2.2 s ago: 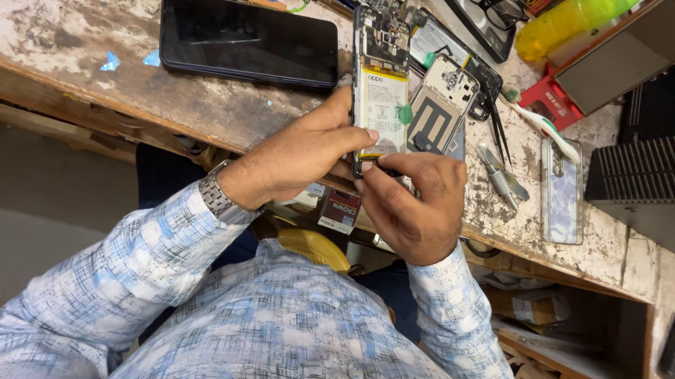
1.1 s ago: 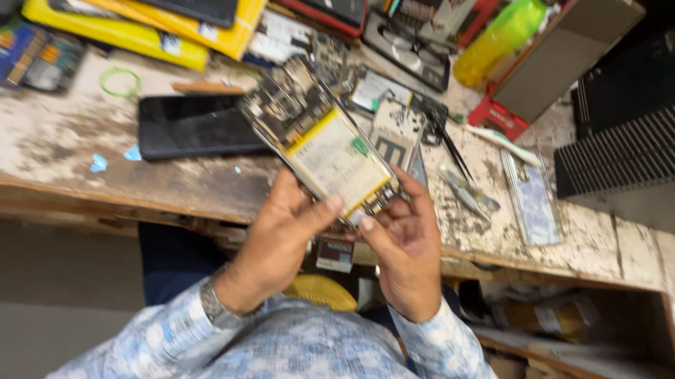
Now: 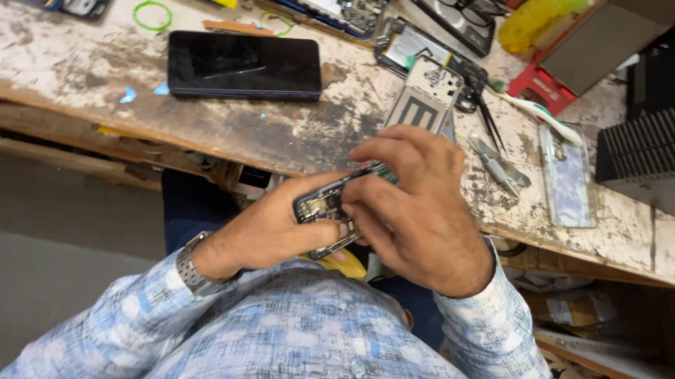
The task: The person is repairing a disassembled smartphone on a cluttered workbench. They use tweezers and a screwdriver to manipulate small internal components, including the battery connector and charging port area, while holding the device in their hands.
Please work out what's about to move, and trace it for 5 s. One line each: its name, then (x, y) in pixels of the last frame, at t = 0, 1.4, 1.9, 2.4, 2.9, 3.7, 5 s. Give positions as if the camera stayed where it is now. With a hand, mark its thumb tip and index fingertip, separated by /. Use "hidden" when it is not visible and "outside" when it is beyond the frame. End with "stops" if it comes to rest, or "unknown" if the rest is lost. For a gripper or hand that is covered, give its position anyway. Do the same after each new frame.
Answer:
opened Oppo smartphone with exposed battery: (359, 205) (379, 172) (389, 175) (374, 193) (391, 192) (360, 248) (358, 252)
left hand: (338, 231)/(367, 184) (351, 216)/(370, 152) (362, 227)/(382, 156) (354, 226)/(371, 166) (358, 238)/(378, 176) (351, 262)/(355, 168) (360, 262)/(369, 178)
right hand: (348, 209)/(354, 197) (368, 200)/(372, 185) (380, 213)/(381, 196) (374, 216)/(388, 194) (454, 190)/(490, 153) (398, 208)/(402, 192) (392, 220)/(400, 204)

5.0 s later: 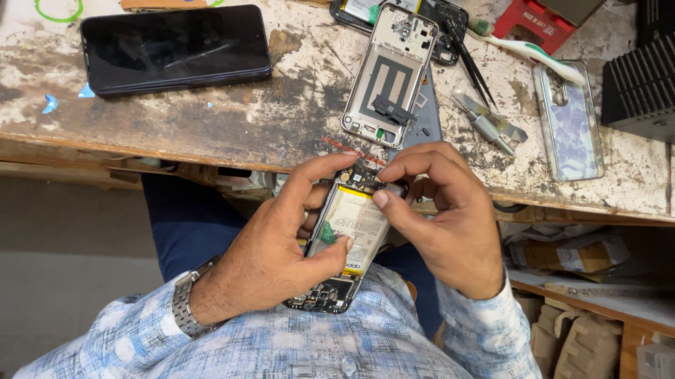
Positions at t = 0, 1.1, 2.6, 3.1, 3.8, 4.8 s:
left hand: (349, 245)/(349, 152) (352, 215)/(362, 171) (352, 184)/(348, 177) (351, 189)/(358, 140) (357, 184)/(366, 171) (352, 187)/(354, 175)
right hand: (380, 196)/(387, 176) (388, 199)/(382, 178) (408, 193)/(401, 164) (396, 194)/(391, 163) (397, 190)/(386, 166) (392, 189)/(382, 173)

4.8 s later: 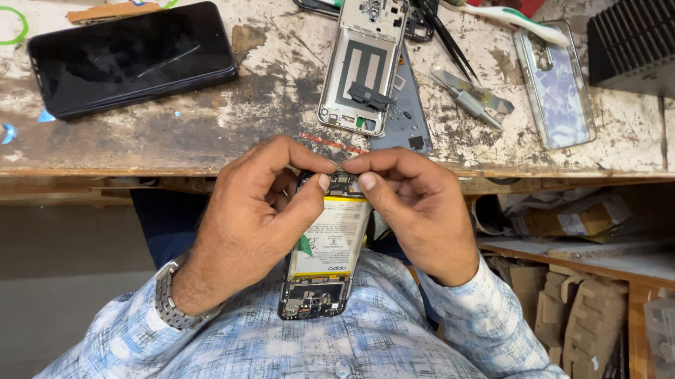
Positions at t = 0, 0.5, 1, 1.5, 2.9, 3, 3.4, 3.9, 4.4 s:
left hand: (323, 185)/(324, 171) (311, 197)/(328, 165) (313, 189)/(318, 177) (310, 190)/(314, 183) (311, 188)/(317, 184) (313, 188)/(320, 184) (303, 197)/(320, 185) (310, 192)/(310, 192) (315, 189)/(322, 188)
right hand: (367, 181)/(355, 166) (348, 183)/(363, 168) (340, 186)/(358, 175) (346, 198)/(356, 174) (345, 195)/(356, 174) (346, 194)/(353, 173) (348, 187)/(354, 174) (349, 196)/(359, 182) (359, 193)/(369, 178)

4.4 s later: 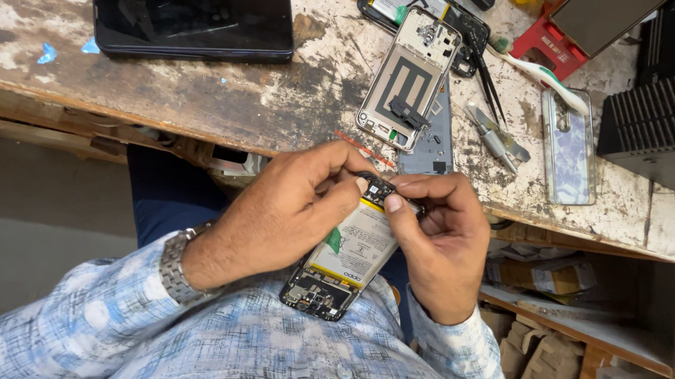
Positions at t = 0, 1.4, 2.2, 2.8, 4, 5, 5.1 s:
opened Oppo smartphone with exposed battery: (351, 247) (354, 244) (361, 237) (361, 236) (365, 234) (372, 238) (371, 237)
left hand: (360, 187)/(363, 187) (348, 181)/(347, 181) (365, 193)/(374, 165) (367, 198)/(374, 167) (371, 200)/(376, 162) (388, 195)/(387, 174) (383, 190)/(380, 172)
right hand: (396, 201)/(410, 189) (399, 219)/(412, 175) (407, 205)/(411, 177) (406, 208)/(414, 181) (410, 211)/(424, 183) (408, 200)/(417, 173) (408, 201)/(425, 171)

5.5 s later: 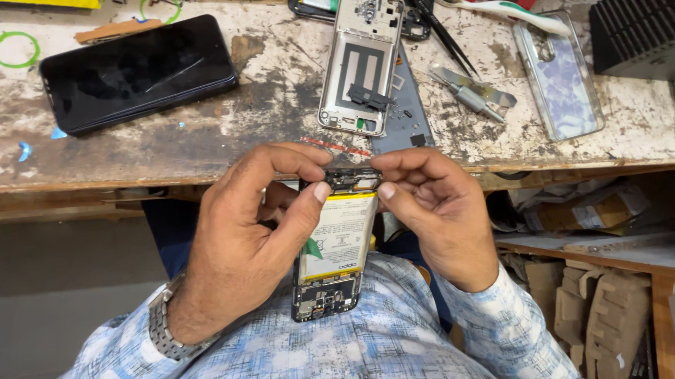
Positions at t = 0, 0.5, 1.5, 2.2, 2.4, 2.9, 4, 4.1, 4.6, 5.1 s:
opened Oppo smartphone with exposed battery: (336, 242) (339, 241) (336, 216) (340, 219) (340, 221) (337, 218) (337, 194) (337, 196) (350, 187) (375, 111)
left hand: (319, 192)/(312, 177) (326, 201)/(313, 183) (315, 185)/(308, 172) (322, 192)/(312, 178) (325, 196)/(312, 181) (316, 194)/(293, 175) (340, 181)/(329, 171) (341, 182)/(329, 174) (338, 189)/(344, 161) (286, 140)/(298, 108)
right hand: (386, 191)/(382, 164) (387, 186)/(387, 161) (378, 170)/(378, 146) (382, 180)/(373, 154) (381, 181)/(370, 156) (379, 177)/(368, 153) (362, 173)/(363, 148) (363, 174)/(361, 150) (353, 166)/(360, 137) (455, 134)/(503, 76)

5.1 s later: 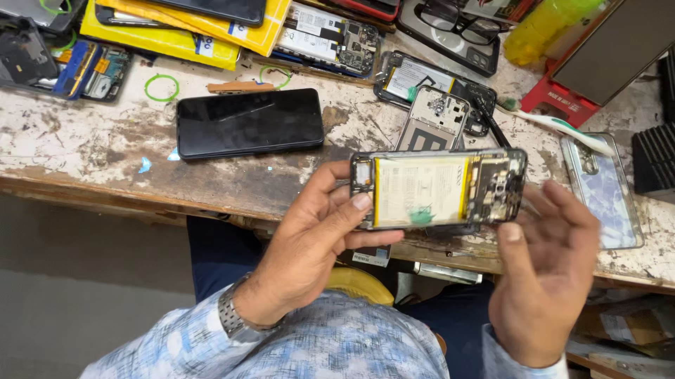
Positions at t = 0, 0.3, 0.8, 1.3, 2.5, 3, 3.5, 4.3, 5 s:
opened Oppo smartphone with exposed battery: (437, 189) (442, 205) (358, 160) (346, 149) (347, 149) (356, 162) (348, 159) (350, 158) (358, 164)
left hand: (360, 197)/(373, 173) (357, 179)/(402, 194) (303, 131)/(385, 136) (290, 133)/(371, 126) (312, 138)/(370, 132) (344, 179)/(374, 152) (337, 177)/(363, 148) (340, 181)/(358, 147) (340, 200)/(365, 162)
right hand: (503, 222)/(549, 186) (511, 200)/(532, 154) (389, 235)/(404, 216) (364, 228)/(368, 211) (371, 227)/(370, 211) (380, 225)/(377, 210) (377, 239)/(381, 234) (391, 236)/(395, 226) (389, 239)/(396, 231)

